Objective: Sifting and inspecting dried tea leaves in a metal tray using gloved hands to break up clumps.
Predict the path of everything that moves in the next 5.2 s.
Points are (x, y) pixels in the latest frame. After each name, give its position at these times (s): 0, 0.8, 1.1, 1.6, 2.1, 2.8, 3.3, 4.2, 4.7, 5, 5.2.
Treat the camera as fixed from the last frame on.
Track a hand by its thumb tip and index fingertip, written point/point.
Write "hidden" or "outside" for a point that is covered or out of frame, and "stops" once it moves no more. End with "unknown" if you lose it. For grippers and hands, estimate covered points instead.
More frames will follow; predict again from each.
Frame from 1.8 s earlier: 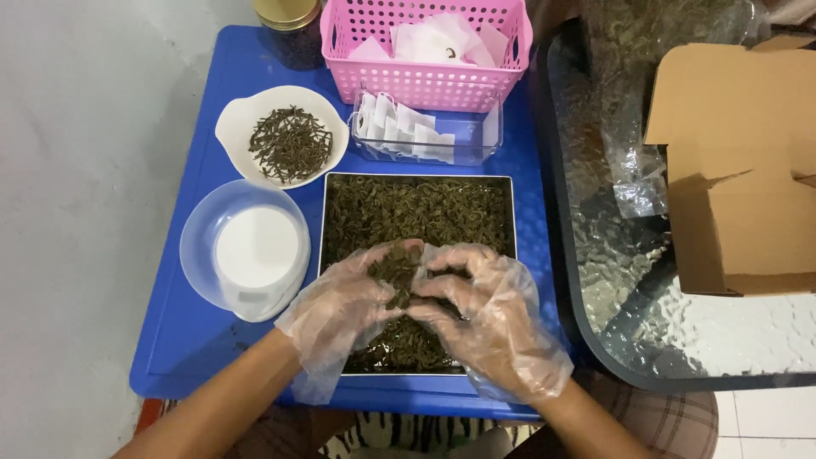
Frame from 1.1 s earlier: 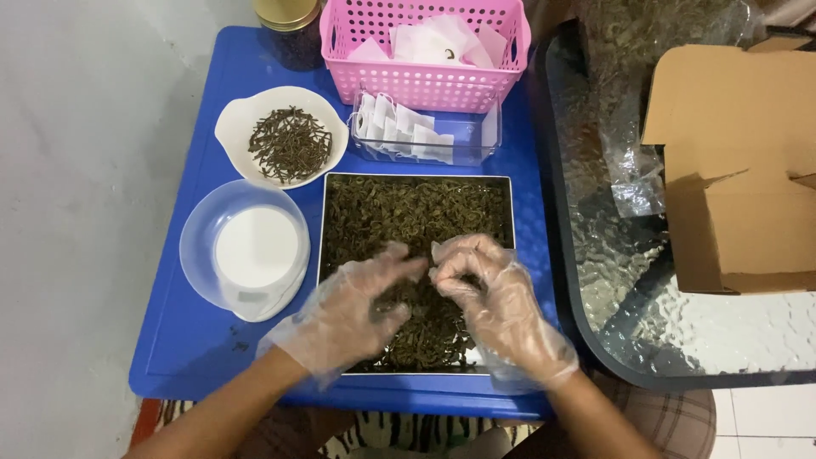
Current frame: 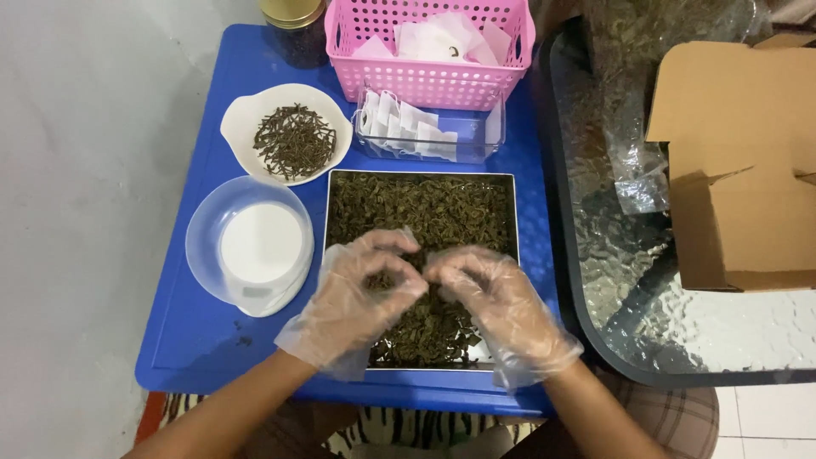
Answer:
dried tea leaves: (422, 261) (422, 261) (422, 261) (419, 259) (410, 257) (409, 263) (407, 265) (409, 270) stops
left hand: (422, 283)/(415, 281) (291, 123)/(267, 109) (377, 248)/(379, 229) (353, 249)/(357, 228) (342, 251)/(348, 234) (340, 248)/(345, 231) (338, 246)/(344, 226) (321, 238)/(332, 211) (392, 293)/(381, 243) (400, 306)/(375, 231) (391, 295)/(382, 231)
right hand: (438, 274)/(429, 280) (425, 282)/(441, 282) (460, 374)/(394, 327) (407, 288)/(372, 281) (417, 262)/(401, 255) (415, 280)/(399, 271) (369, 281)/(361, 270) (422, 303)/(410, 274) (466, 277)/(452, 236) (447, 301)/(449, 247) (431, 303)/(425, 251)

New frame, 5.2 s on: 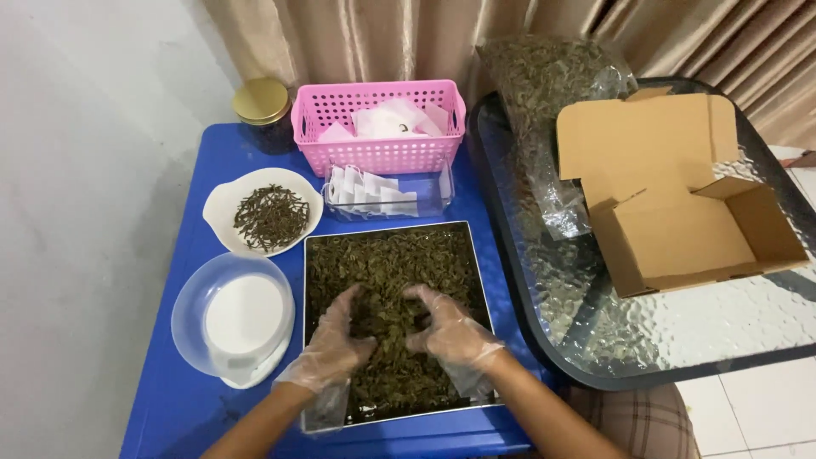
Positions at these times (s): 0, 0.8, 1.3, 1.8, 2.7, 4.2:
dried tea leaves: (390, 319) (382, 305) (380, 303) (379, 303) (361, 304) (370, 310)
left hand: (370, 344)/(356, 285) (352, 334)/(366, 285) (347, 336)/(365, 283) (352, 335)/(365, 284) (365, 329)/(369, 282) (374, 334)/(378, 286)
right hand: (406, 345)/(396, 298) (423, 299)/(404, 291) (423, 294)/(402, 284) (414, 290)/(401, 280) (390, 308)/(383, 308) (398, 317)/(402, 323)

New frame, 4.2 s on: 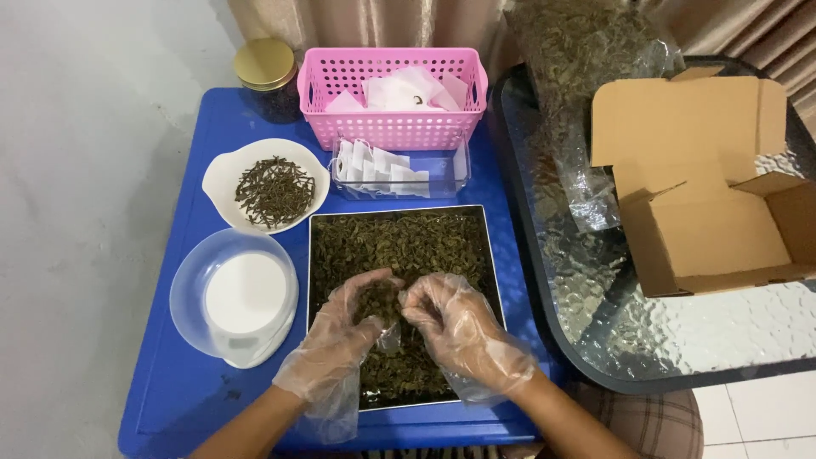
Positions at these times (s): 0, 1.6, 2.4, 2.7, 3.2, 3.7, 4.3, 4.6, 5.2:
dried tea leaves: (383, 303) (403, 299) stops
left hand: (384, 325)/(390, 274) (377, 315)/(388, 273) (387, 314)/(395, 302) (397, 326)/(404, 320) (401, 325)/(407, 333) (404, 332)/(410, 350) (409, 328)/(409, 329) (408, 328)/(411, 326) (410, 332)/(415, 338)
right hand: (411, 309)/(414, 316) (482, 264)/(452, 267) (441, 318)/(435, 348) (434, 330)/(433, 339) (421, 320)/(424, 331) (401, 319)/(406, 313) (417, 302)/(409, 295) (408, 318)/(407, 298) (414, 311)/(405, 293)

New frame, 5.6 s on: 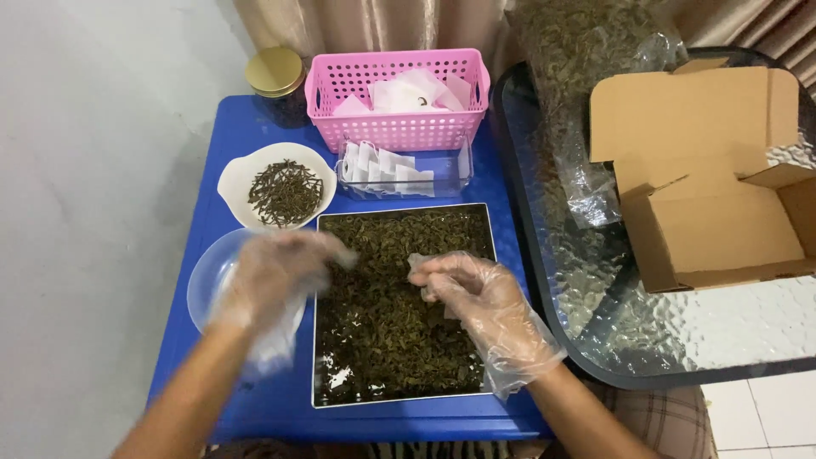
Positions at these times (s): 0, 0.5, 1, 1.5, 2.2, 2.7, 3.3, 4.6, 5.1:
left hand: (338, 254)/(353, 259) (333, 217)/(323, 210) (362, 327)/(362, 332) (329, 300)/(326, 297) (376, 312)/(376, 317) (384, 347)/(364, 341) (376, 300)/(366, 288) (359, 301)/(363, 292) (355, 295)/(368, 282)
right hand: (424, 275)/(418, 264) (434, 271)/(423, 257) (477, 299)/(442, 284) (430, 292)/(419, 277) (424, 292)/(414, 286) (448, 368)/(441, 283) (395, 329)/(410, 271) (435, 261)/(468, 260) (440, 256)/(477, 264)

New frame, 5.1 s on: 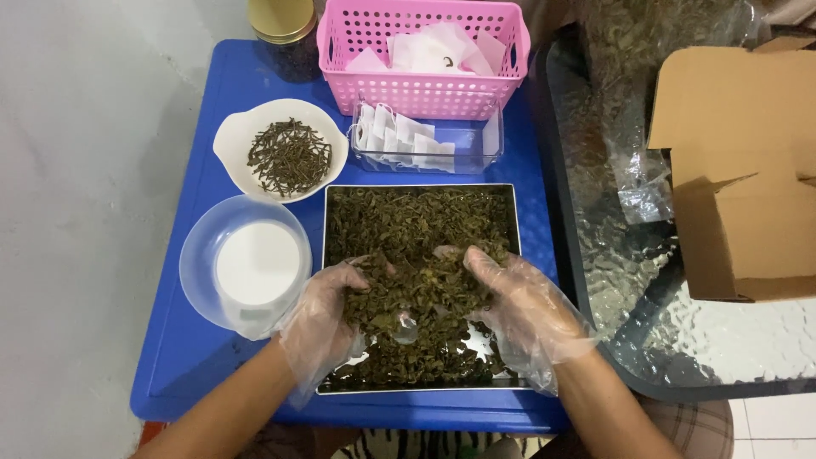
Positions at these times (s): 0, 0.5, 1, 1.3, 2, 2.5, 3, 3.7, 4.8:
dried tea leaves: (418, 291) (415, 291) (394, 288) (373, 286) (366, 282) (369, 283) (381, 303) (390, 293) (416, 291)
left hand: (371, 282)/(384, 267) (362, 288)/(378, 266) (366, 277)/(392, 257) (357, 273)/(382, 250) (349, 276)/(380, 250) (348, 280)/(385, 259) (370, 301)/(412, 263) (364, 305)/(415, 266) (388, 306)/(404, 251)
right hand: (472, 246)/(503, 253) (484, 279)/(479, 249) (445, 283)/(436, 256) (436, 288)/(435, 284) (448, 286)/(445, 272) (439, 273)/(428, 265) (419, 295)/(414, 280) (429, 289)/(420, 276) (441, 302)/(433, 259)

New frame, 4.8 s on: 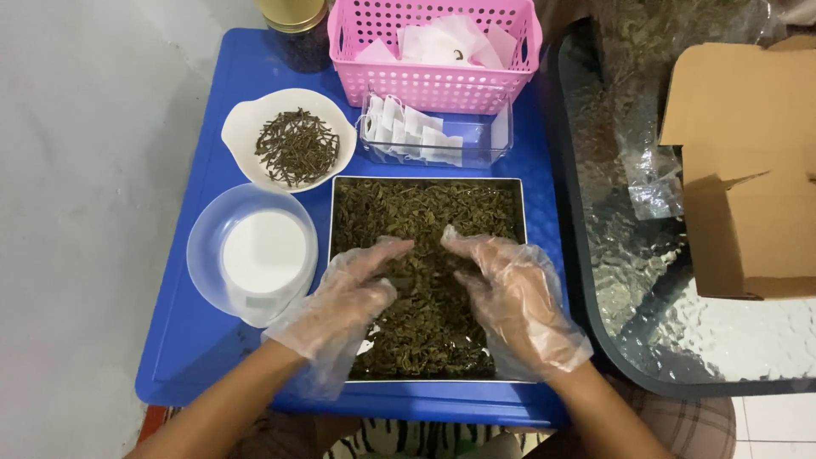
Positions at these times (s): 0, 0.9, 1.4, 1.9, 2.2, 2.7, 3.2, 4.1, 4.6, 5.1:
dried tea leaves: (426, 283) (426, 282) (425, 281) (424, 294) (422, 290) (425, 281) (425, 281) (420, 275) (449, 278) (451, 279)
left hand: (396, 298)/(413, 244) (397, 282)/(401, 279) (394, 287)/(396, 288) (404, 288)/(384, 261) (391, 288)/(389, 270) (380, 278)/(381, 250) (364, 273)/(374, 260) (407, 279)/(399, 245) (406, 291)/(413, 267) (420, 290)/(414, 292)
right hand: (451, 294)/(445, 251) (491, 281)/(467, 263) (502, 306)/(480, 277) (432, 343)/(441, 264) (419, 327)/(431, 258) (457, 297)/(449, 252) (435, 309)/(427, 250) (435, 306)/(436, 253) (453, 292)/(436, 248) (451, 292)/(433, 252)

